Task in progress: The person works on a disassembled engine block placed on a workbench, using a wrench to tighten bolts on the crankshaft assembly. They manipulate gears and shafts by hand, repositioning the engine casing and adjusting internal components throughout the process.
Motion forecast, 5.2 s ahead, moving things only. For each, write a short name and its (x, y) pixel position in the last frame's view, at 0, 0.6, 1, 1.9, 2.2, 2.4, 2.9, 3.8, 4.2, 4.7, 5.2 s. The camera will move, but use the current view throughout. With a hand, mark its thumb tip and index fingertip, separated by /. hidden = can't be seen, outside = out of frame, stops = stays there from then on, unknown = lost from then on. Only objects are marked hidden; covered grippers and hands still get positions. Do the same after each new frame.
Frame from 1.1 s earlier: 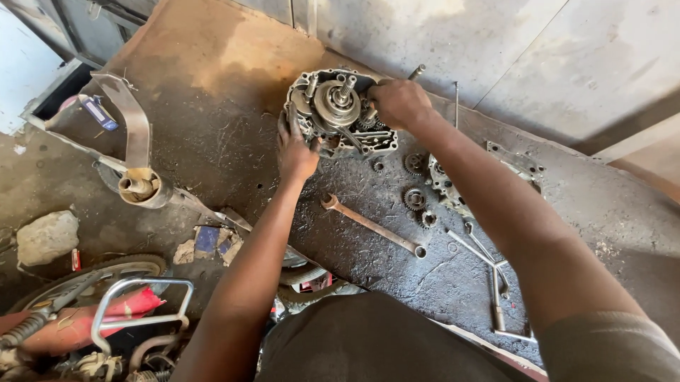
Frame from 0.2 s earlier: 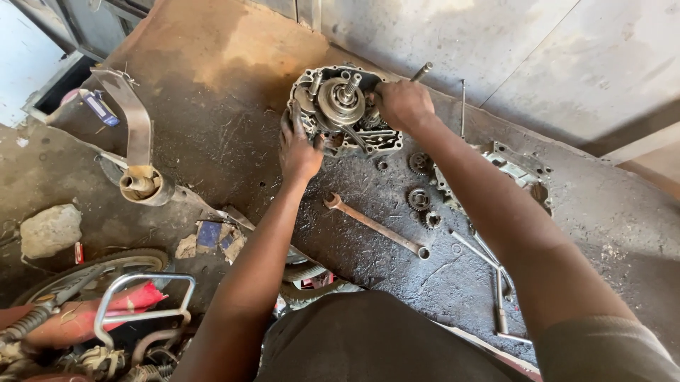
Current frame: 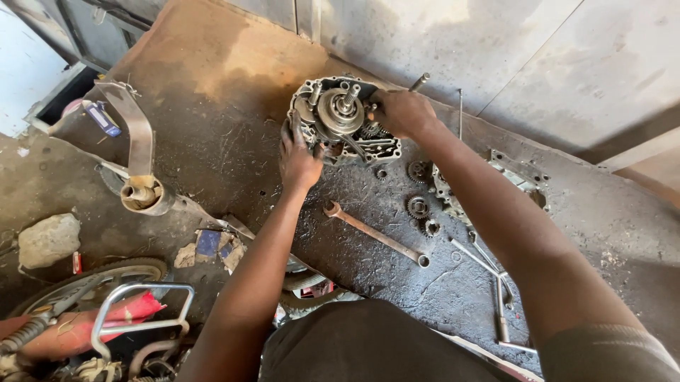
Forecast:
left hand: (320, 145)/(295, 111) (319, 145)/(294, 112) (319, 145)/(294, 114) (318, 145)/(294, 111) (319, 144)/(294, 112) (319, 144)/(294, 110) (320, 144)/(293, 110) (338, 141)/(294, 111) (326, 143)/(297, 112) (326, 147)/(318, 141) (328, 152)/(325, 148)
right hand: (375, 115)/(379, 111) (378, 118)/(377, 113) (373, 114)/(386, 117) (374, 113)/(376, 111) (377, 115)/(379, 112) (372, 116)/(377, 111) (370, 112)/(381, 97) (321, 189)/(322, 183) (375, 214)/(375, 208) (396, 218)/(395, 211) (385, 217)/(383, 209)

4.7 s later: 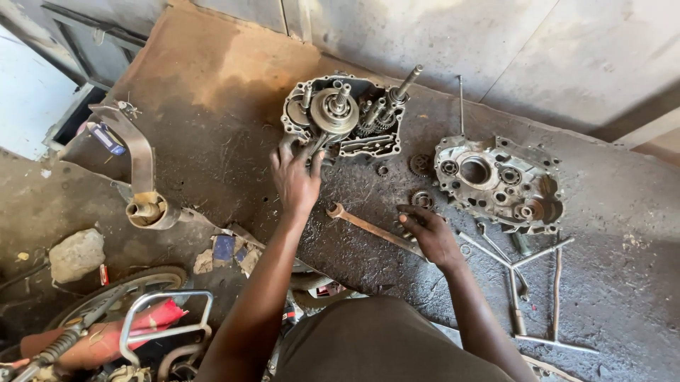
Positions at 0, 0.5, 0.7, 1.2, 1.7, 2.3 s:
left hand: (322, 151)/(315, 145) (326, 155)/(323, 151) (342, 156)/(335, 150) (345, 164)/(335, 155) (309, 118)/(288, 103) (326, 94)/(318, 102)
right hand: (399, 218)/(399, 210) (388, 217)/(386, 209) (382, 216)/(381, 207) (382, 213)/(383, 209) (343, 155)/(336, 168) (329, 167)/(323, 183)

